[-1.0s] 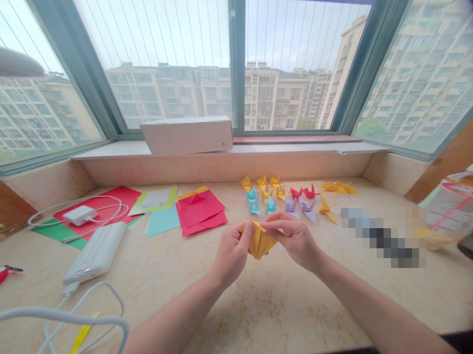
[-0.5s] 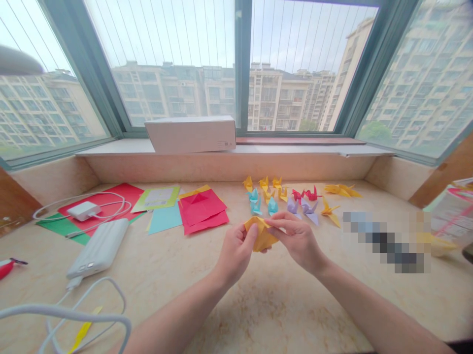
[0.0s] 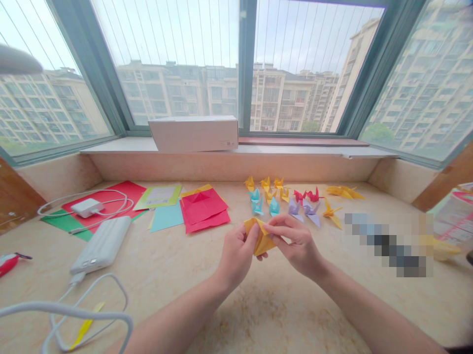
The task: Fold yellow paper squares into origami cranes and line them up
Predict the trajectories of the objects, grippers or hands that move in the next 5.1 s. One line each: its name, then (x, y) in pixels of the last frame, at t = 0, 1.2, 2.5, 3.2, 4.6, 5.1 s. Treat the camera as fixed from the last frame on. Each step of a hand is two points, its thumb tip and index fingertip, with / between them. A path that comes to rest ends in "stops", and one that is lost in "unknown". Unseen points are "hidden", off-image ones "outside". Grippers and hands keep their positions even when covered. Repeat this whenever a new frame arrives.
partly folded yellow origami paper: (262, 238) (267, 229) (262, 227) (262, 228) (262, 218) (266, 225)
left hand: (260, 225)/(264, 238) (270, 231)/(270, 240) (261, 223)/(261, 236) (263, 226)/(263, 239) (262, 228)/(260, 215) (268, 233)/(270, 236)
right hand: (273, 234)/(262, 230) (272, 224)/(270, 222) (274, 221)/(277, 248) (271, 226)/(269, 243) (270, 236)/(266, 221) (275, 222)/(270, 220)

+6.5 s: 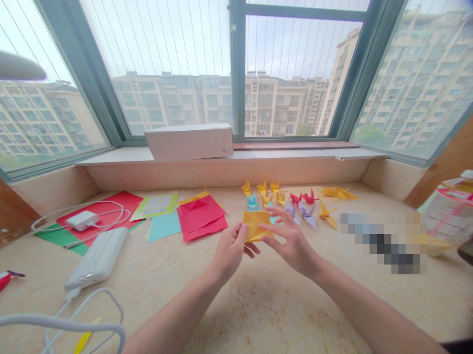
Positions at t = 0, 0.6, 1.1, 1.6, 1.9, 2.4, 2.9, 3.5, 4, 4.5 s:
partly folded yellow origami paper: (256, 225) (256, 224) (260, 224) (258, 227) (259, 231) (265, 234) (267, 235) (268, 238) stops
left hand: (253, 223)/(257, 232) (255, 227)/(257, 234) (259, 226)/(259, 228) (259, 234)/(258, 227) (258, 240)/(259, 228) (261, 251)/(263, 219) (263, 254)/(266, 226) (259, 257)/(270, 226) (267, 250)/(270, 228) (265, 233)/(258, 227)
right hand: (264, 238)/(258, 227) (268, 237)/(260, 233) (267, 236)/(266, 239) (271, 226)/(269, 226) (271, 226)/(273, 218) (276, 219)/(278, 217) (279, 217)/(279, 215) (283, 213)/(281, 214) (276, 218)/(271, 219) (274, 225)/(271, 221)

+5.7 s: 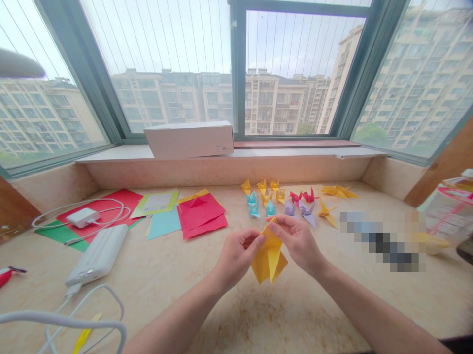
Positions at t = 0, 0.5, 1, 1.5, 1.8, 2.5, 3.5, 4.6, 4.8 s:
partly folded yellow origami paper: (269, 255) (271, 257) (273, 259) (263, 244) (267, 249) (266, 258) (259, 247) (263, 235) (264, 235)
left hand: (268, 238)/(268, 246) (269, 239)/(273, 247) (271, 242)/(274, 251) (260, 230)/(265, 236) (263, 235)/(266, 241) (257, 229)/(259, 231) (245, 220)/(245, 225) (244, 219)/(260, 225) (241, 219)/(263, 228)
right hand: (270, 225)/(266, 223) (271, 225)/(269, 226) (273, 224)/(271, 226) (267, 226)/(265, 213) (261, 236)/(259, 220) (260, 247)/(252, 227) (259, 245)/(259, 226) (273, 232)/(257, 223) (273, 231)/(258, 223)

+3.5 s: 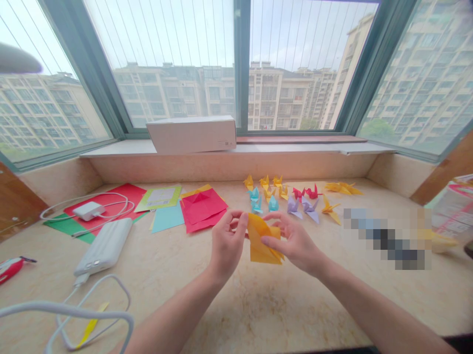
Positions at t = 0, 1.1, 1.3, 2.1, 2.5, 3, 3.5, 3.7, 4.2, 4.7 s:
partly folded yellow origami paper: (262, 242) (266, 230) (267, 230) stops
left hand: (248, 215)/(248, 220) (247, 214)/(263, 221) (245, 214)/(266, 223) (254, 217)/(263, 221) (254, 217)/(258, 222) (251, 215)/(257, 216) (252, 215)/(258, 217) (250, 214)/(256, 217) (255, 218)/(257, 216) (265, 227)/(265, 225)
right hand: (262, 240)/(262, 221) (276, 227)/(260, 218) (276, 226)/(261, 218) (273, 231)/(261, 223) (270, 223)/(271, 211) (275, 221)/(275, 209) (280, 221)/(275, 213) (276, 222)/(274, 214) (276, 219)/(278, 205) (273, 228)/(277, 208)

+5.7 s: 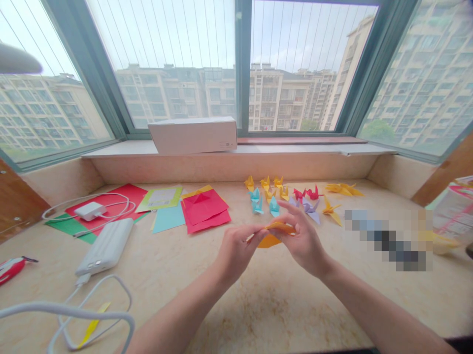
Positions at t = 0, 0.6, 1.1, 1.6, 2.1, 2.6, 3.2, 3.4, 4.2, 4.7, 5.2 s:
partly folded yellow origami paper: (271, 235) (271, 234) (274, 222) (279, 213) (282, 210) (280, 211) (280, 211) (278, 211) (271, 219) (257, 221) (269, 238)
left hand: (268, 233)/(272, 233) (266, 228)/(269, 231) (270, 232)/(270, 225) (265, 224)/(268, 226) (261, 220)/(265, 230) (262, 222)/(262, 232) (262, 222)/(262, 234) (258, 220)/(258, 232) (255, 215)/(256, 229) (251, 212)/(265, 216) (269, 229)/(276, 231)
right hand: (271, 230)/(276, 205) (274, 225)/(274, 201) (274, 219)/(276, 201) (285, 206)/(289, 200) (288, 203)/(292, 197) (286, 204)/(290, 197) (286, 204)/(290, 198) (285, 205)/(288, 199) (278, 213)/(278, 209) (263, 245)/(258, 240) (270, 223)/(268, 213)

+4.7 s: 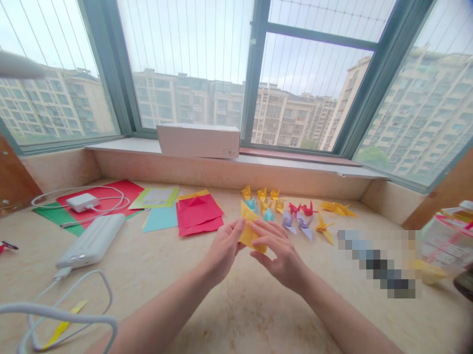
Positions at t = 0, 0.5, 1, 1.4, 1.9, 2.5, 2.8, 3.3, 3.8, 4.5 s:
partly folded yellow origami paper: (251, 230) (261, 249) (252, 243) (254, 226) (257, 219) (264, 223) (267, 220) (268, 220) (270, 221) (266, 226)
left hand: (246, 220)/(259, 225) (262, 239)/(269, 242) (255, 229)/(251, 224) (258, 231)/(261, 230) (259, 237)/(258, 235) (266, 246)/(270, 245) (264, 239)/(269, 242) (264, 240)/(268, 248) (271, 247)/(271, 250) (270, 243)/(268, 254)
right hand: (254, 255)/(250, 249) (263, 234)/(263, 223) (259, 244)/(258, 224) (267, 236)/(260, 227) (266, 238)/(260, 237) (266, 233)/(268, 234) (268, 230)/(269, 232) (271, 228)/(272, 229) (275, 224)/(284, 222) (271, 228)/(282, 229)

